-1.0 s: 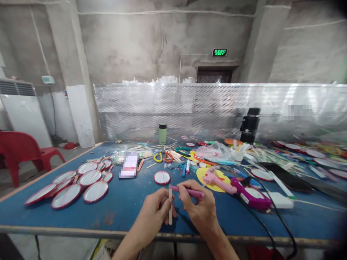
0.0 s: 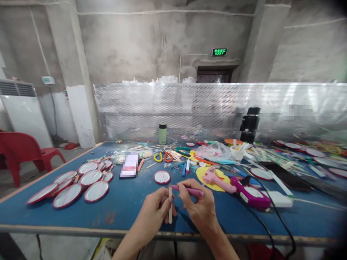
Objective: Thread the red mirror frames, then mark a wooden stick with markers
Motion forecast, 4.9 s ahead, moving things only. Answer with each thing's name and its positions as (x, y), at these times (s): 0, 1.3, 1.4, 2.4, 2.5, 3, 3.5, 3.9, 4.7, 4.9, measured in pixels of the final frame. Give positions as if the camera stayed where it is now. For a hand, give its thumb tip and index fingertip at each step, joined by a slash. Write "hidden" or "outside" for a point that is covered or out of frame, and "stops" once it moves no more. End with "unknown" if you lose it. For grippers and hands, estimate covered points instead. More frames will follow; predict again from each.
pink marker: (188, 191) (188, 190) (188, 190) (193, 190) (193, 189) (193, 190) (190, 189) (190, 190) (198, 183) (196, 185)
right hand: (180, 185)/(178, 193) (180, 184)/(177, 190) (181, 183)/(178, 190) (186, 182)/(182, 190) (186, 183)/(182, 190) (186, 182)/(182, 189) (184, 182)/(179, 187) (185, 182)/(179, 188) (191, 180)/(187, 177) (190, 181)/(187, 181)

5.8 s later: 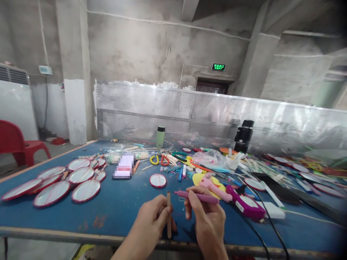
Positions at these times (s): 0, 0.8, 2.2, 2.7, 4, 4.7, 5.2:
pink marker: (196, 196) (193, 200) stops
right hand: (189, 191)/(187, 193) (186, 193)/(183, 197) (183, 195)/(179, 198) stops

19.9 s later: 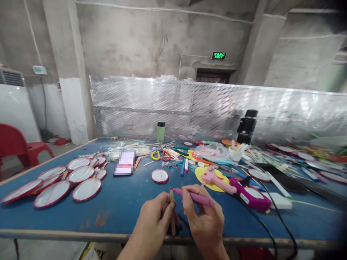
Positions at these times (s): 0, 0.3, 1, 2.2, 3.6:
wooden craft stick: (172, 211) (173, 211) (173, 211) (173, 211) (170, 221)
pink marker: (193, 196) (194, 197) (194, 197) (193, 196) (213, 191)
left hand: (175, 201)/(176, 215) (176, 201)/(177, 214) (176, 201)/(177, 214) (176, 201)/(177, 213) (179, 208)/(173, 224)
right hand: (185, 190)/(181, 195) (186, 190)/(182, 194) (186, 190)/(182, 195) (185, 189)/(181, 194) (210, 183)/(204, 187)

